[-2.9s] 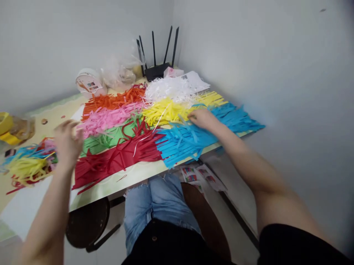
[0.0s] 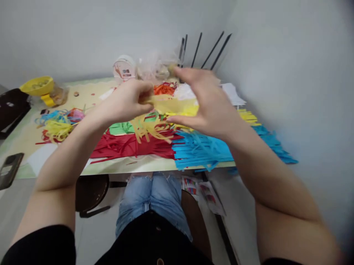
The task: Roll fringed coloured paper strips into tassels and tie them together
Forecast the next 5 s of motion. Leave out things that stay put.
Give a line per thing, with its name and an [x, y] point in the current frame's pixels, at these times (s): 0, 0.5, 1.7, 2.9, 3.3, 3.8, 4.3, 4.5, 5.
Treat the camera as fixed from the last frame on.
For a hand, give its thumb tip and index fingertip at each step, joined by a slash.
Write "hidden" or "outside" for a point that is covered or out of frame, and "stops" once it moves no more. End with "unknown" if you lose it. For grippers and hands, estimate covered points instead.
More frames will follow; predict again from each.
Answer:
yellow fringed paper sheet: [161, 114] [140, 131] [137, 127] [136, 126] [138, 128] stops
left hand: [149, 109]/[143, 107] [119, 122]/[115, 110] [110, 126]/[115, 123] [111, 129]/[113, 126] [108, 138]/[115, 136] [118, 136]/[115, 134] [110, 134]/[115, 132] [112, 135]/[114, 137] [118, 137]/[115, 136]
right hand: [170, 113]/[172, 88] [132, 124]/[132, 107] [147, 123]/[146, 123] [148, 126]/[147, 123] [148, 128]/[147, 132] [144, 132]/[144, 129] [143, 128]/[143, 127] [145, 129]/[144, 130] [145, 131]/[146, 130]

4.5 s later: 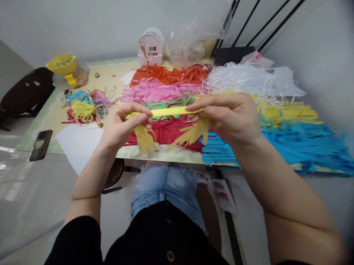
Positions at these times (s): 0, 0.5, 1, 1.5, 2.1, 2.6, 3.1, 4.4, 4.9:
yellow fringed paper sheet: [169, 111] [169, 113] [172, 115] [166, 126] [161, 127] [162, 127] [171, 129] [131, 113] [130, 114]
left hand: [150, 115]/[148, 118] [154, 117]/[149, 117] [150, 119]/[151, 118] [153, 128]/[152, 129] [152, 124]/[155, 124] [155, 125]/[154, 119] [163, 105]/[167, 108] [126, 97]/[132, 105] [127, 96]/[137, 105]
right hand: [194, 109]/[188, 111] [187, 114]/[187, 112] [189, 116]/[187, 112] [187, 131]/[177, 137] [179, 136]/[168, 130] [161, 136]/[162, 133] [162, 106]/[160, 105] [126, 92]/[125, 90] [130, 94]/[128, 94]

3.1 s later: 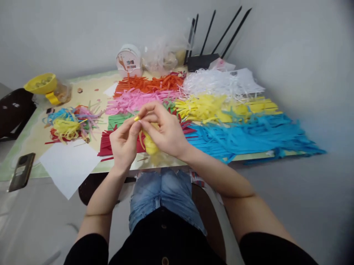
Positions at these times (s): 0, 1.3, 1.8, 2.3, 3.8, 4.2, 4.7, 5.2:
yellow fringed paper sheet: [149, 141] [116, 127] [114, 128] [117, 129] [119, 127] [118, 130] [111, 139] [128, 155]
small gold twist tie: hidden hidden hidden hidden hidden [138, 70] [112, 121] [131, 147]
left hand: [138, 121]/[144, 122] [109, 112]/[116, 119] [109, 112]/[120, 119] [114, 112]/[124, 121] [115, 113]/[122, 120] [112, 112]/[115, 118] [113, 121]/[117, 124] [131, 149]/[132, 147]
right hand: [136, 122]/[136, 120] [112, 105]/[110, 103] [116, 107]/[114, 107] unknown

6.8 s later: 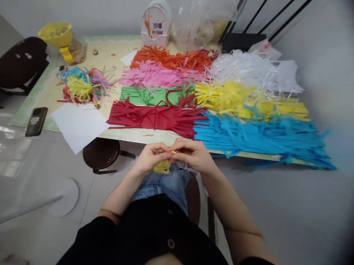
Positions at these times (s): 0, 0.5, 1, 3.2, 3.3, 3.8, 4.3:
yellow fringed paper sheet: [164, 165] [162, 171] [81, 84] hidden [91, 101] stops
long thin white ribbon: hidden hidden hidden [144, 113] [140, 118] [126, 133] [130, 120]
small gold twist tie: [173, 153] [163, 158] hidden hidden hidden hidden hidden
left hand: [175, 156]/[170, 156] [164, 161]/[161, 163] [119, 91]/[124, 103] [125, 91]/[134, 93] [129, 125]/[142, 127] [116, 144]/[122, 149] [123, 134]/[126, 137]
right hand: [169, 157]/[166, 152] [161, 158]/[162, 155] [215, 87]/[208, 84] unknown

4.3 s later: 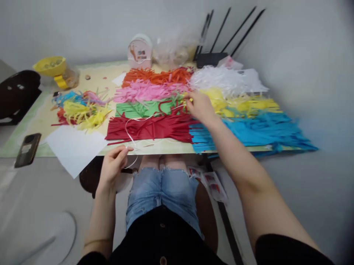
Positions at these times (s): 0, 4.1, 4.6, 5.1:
long thin white ribbon: [131, 132] [143, 155] [127, 170] [103, 193]
right hand: [184, 104]/[179, 104] [233, 83]/[234, 82] unknown

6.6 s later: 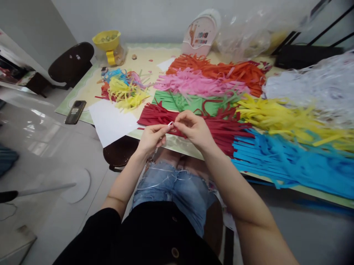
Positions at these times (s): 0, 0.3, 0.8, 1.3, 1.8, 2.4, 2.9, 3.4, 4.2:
long thin white ribbon: [160, 156] [165, 156] [167, 160] [166, 162] [164, 151] [161, 152] [159, 155] [157, 160] [176, 162]
orange paper tassel: hidden hidden hidden hidden hidden [126, 86] [130, 87] [109, 71] [172, 123]
blue paper tassel: [114, 75] [114, 75] [114, 75] [114, 75] [114, 75] [114, 75] [114, 75] [104, 85] [111, 98]
left hand: [174, 126]/[172, 133] [183, 123]/[177, 129] [179, 125]/[172, 134] [178, 126]/[174, 132] [157, 110]/[157, 114] [126, 107]/[128, 102] [128, 89]/[131, 89] [97, 50]/[97, 55] [179, 92]/[173, 97]
right hand: [173, 125]/[176, 126] [178, 126]/[177, 122] [186, 119]/[185, 123] [180, 133]/[180, 133] [189, 127]/[189, 131] [181, 130]/[180, 134] [175, 131]/[174, 136] [175, 133]/[174, 138] [184, 103]/[187, 107]

